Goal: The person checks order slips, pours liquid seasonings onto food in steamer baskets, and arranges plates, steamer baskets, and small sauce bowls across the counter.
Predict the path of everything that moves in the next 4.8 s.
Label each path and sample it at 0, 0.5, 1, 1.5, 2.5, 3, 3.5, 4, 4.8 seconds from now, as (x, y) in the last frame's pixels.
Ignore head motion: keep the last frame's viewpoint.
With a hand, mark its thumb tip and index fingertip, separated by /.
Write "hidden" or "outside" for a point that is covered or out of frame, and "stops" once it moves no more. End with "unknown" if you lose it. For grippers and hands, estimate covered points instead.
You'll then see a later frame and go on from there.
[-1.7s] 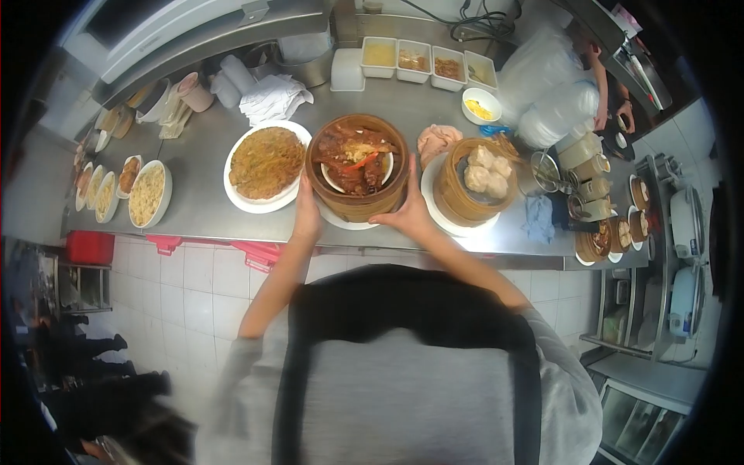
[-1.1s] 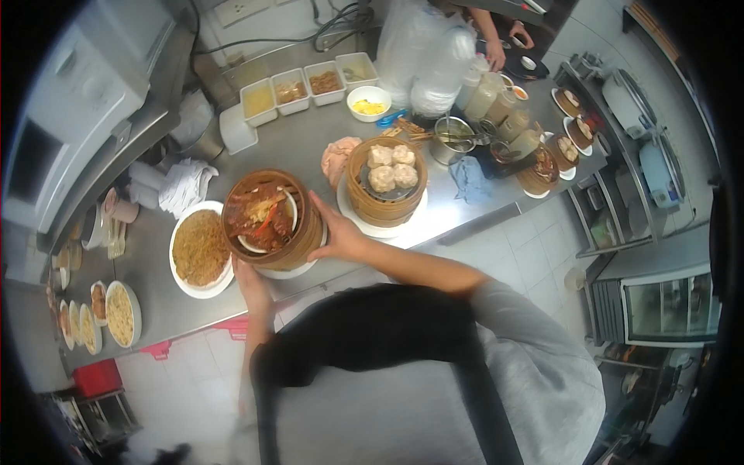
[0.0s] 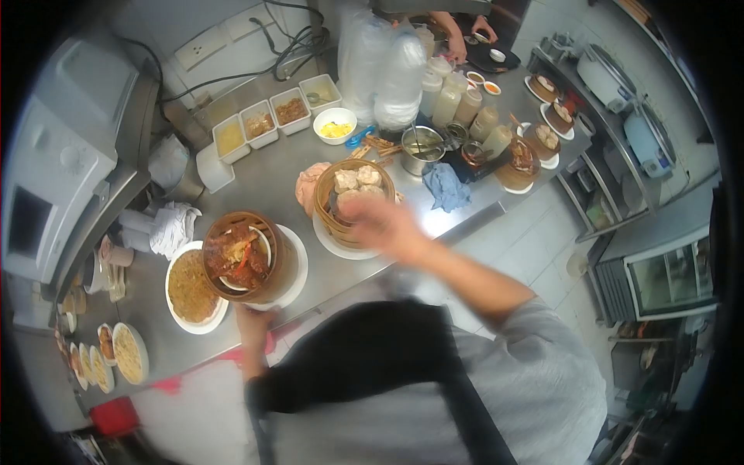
light bamboo steamer basket of dumplings: (355, 192) (355, 192) (355, 192) (353, 198) (286, 153) (278, 161) (329, 176) (355, 201) (357, 197)
slim clear seasoning bottle: (449, 99) (444, 92) (380, 127) (398, 127) (427, 156) (391, 157) (436, 113) (448, 108) (447, 104)
left hand: (277, 309)/(248, 285) (283, 299)/(245, 293) (324, 263)/(311, 257) (321, 204)/(311, 194) (245, 160)/(242, 158) (236, 170)/(235, 166) (292, 181)/(288, 180) (321, 209)/(316, 204) (306, 207)/(298, 204)
right hand: (361, 236)/(350, 199) (431, 104)/(447, 86) (384, 137)/(353, 132) (396, 138)/(370, 132) (427, 160)/(405, 145) (392, 160)/(372, 156) (434, 131)/(430, 100) (439, 106)/(448, 84) (578, 140)/(575, 141)

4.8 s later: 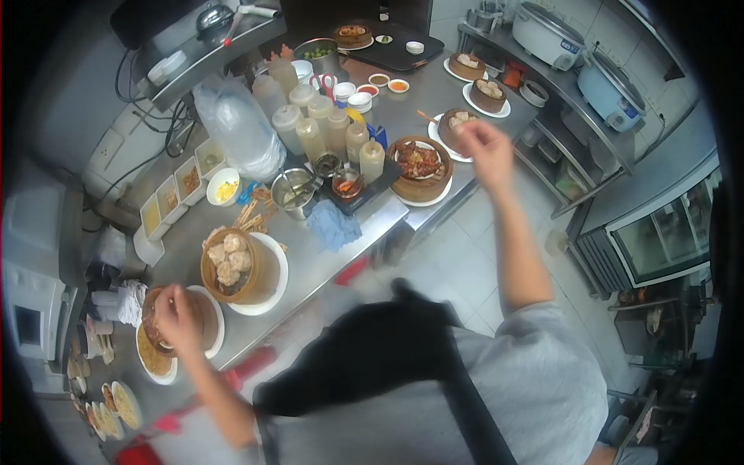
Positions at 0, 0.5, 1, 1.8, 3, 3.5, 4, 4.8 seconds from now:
small bowl of orange sauce: (398, 85) (398, 85) (397, 85) (369, 76) (348, 79) stops
small white sauce bowl: hidden hidden hidden hidden (342, 91) (360, 77) (385, 100) (385, 100)
large squeeze bottle of orange sauce: (321, 114) (321, 114) (321, 114) (321, 114) (321, 114) (321, 114) (321, 114) (362, 33)
left hand: (177, 292)/(175, 288) (279, 229)/(271, 225) (361, 200)/(349, 193) (375, 186)/(361, 177) (386, 204)/(369, 182) (394, 210)/(378, 188) (393, 219)/(378, 195) (387, 303)/(365, 283)
right hand: (453, 133)/(452, 133) (410, 91)/(411, 72) (401, 91)/(403, 74) (376, 81)/(373, 64) (350, 81)/(347, 72) (359, 74)/(360, 72) (366, 92)/(349, 80) (366, 40)/(357, 23)

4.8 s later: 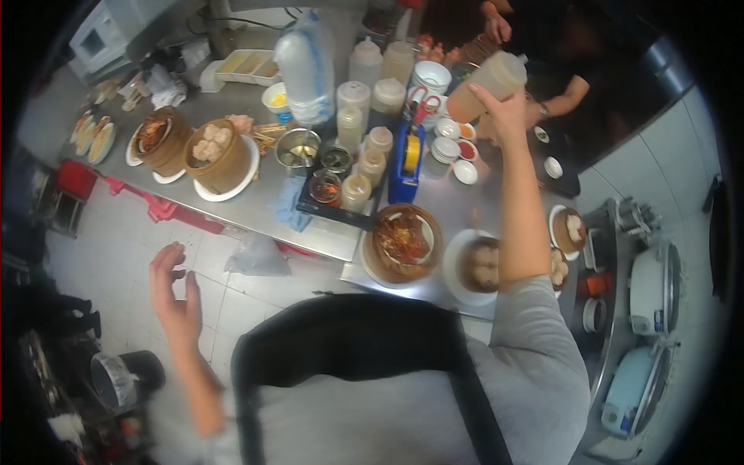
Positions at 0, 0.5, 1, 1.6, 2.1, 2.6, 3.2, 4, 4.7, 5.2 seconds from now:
large squeeze bottle of orange sauce: (485, 87) (494, 167) (509, 180) (509, 176) (508, 175) (500, 167) (391, 121) (383, 123) stops
left hand: (190, 277)/(182, 249) (197, 267)/(194, 239) (199, 275)/(196, 249) (196, 276)/(191, 251) (196, 277)/(191, 252) (171, 243)/(167, 214) (264, 60)/(267, 58) (314, 60)/(315, 56) (300, 62)/(306, 57) (260, 65)/(274, 54)
right hand: (470, 93)/(486, 73) (484, 173)/(498, 155) (496, 180)/(494, 169) (488, 171)/(494, 166) (491, 171)/(493, 166) (491, 167)/(503, 145) (377, 114)/(398, 89) (444, 167)/(459, 151) (492, 245)/(505, 235) (548, 326)/(554, 321)

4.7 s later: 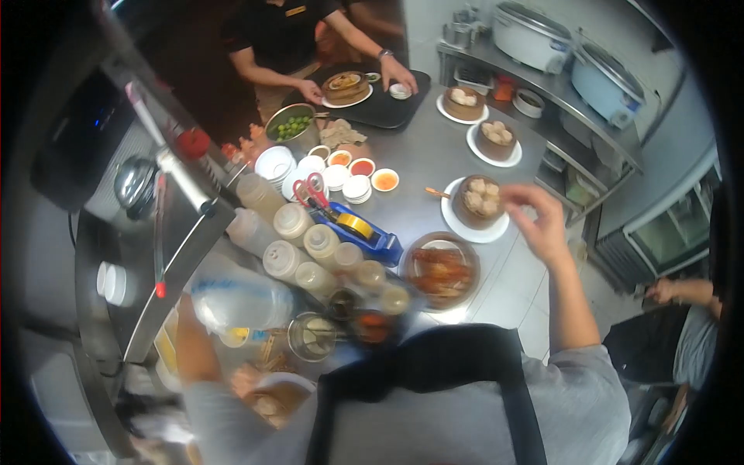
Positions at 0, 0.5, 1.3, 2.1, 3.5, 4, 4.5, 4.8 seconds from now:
bamboo steamer of dumplings on white plate: (495, 141) (495, 141) (465, 143) (426, 134) stops
dumpling steamer on white plate with clothespin: (478, 202) (478, 202) (478, 202) (478, 202) (508, 142) stops
bamboo steamer of chicken feet on white plate: (441, 271) (441, 271) (441, 271) (441, 271) (482, 180) (483, 174) stops
left hand: (199, 289)/(195, 280) (198, 340)/(189, 318) (490, 358)/(455, 333) (512, 301)/(492, 301) (497, 212)/(477, 213) (488, 228)/(479, 229) (461, 333)/(461, 332) (434, 376)/(433, 375)
right hand: (511, 206)/(508, 191) (561, 173)/(558, 166) (490, 156)/(493, 146) (471, 122)/(467, 115) (524, 143)/(518, 136) (527, 97)/(523, 93) (537, 103)/(529, 96) (512, 173)/(502, 168)

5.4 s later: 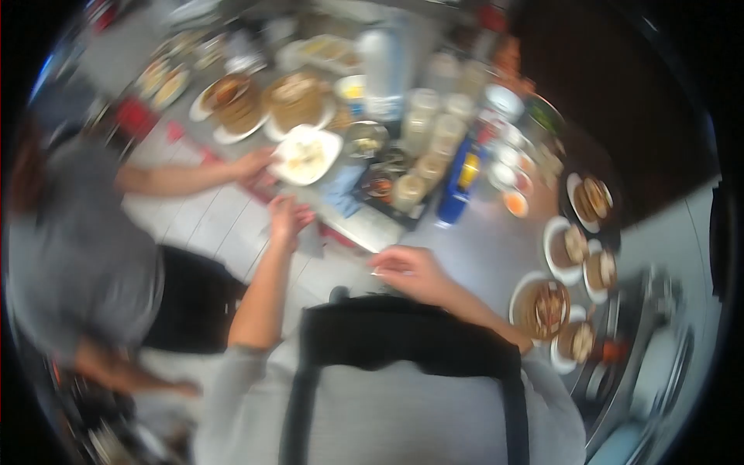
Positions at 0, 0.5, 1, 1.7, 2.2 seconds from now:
square white plate of rolls: (305, 155) (302, 163) (269, 171) (515, 254) (490, 261)
left hand: (292, 196)/(289, 196) (290, 188)/(282, 175) (248, 200)/(255, 180) (471, 264)/(471, 240) (457, 275)/(457, 254)
right hand: (379, 275)/(374, 263) (343, 246)/(341, 237) (322, 243)/(323, 242) (497, 321)/(500, 311) (592, 311)/(592, 305)

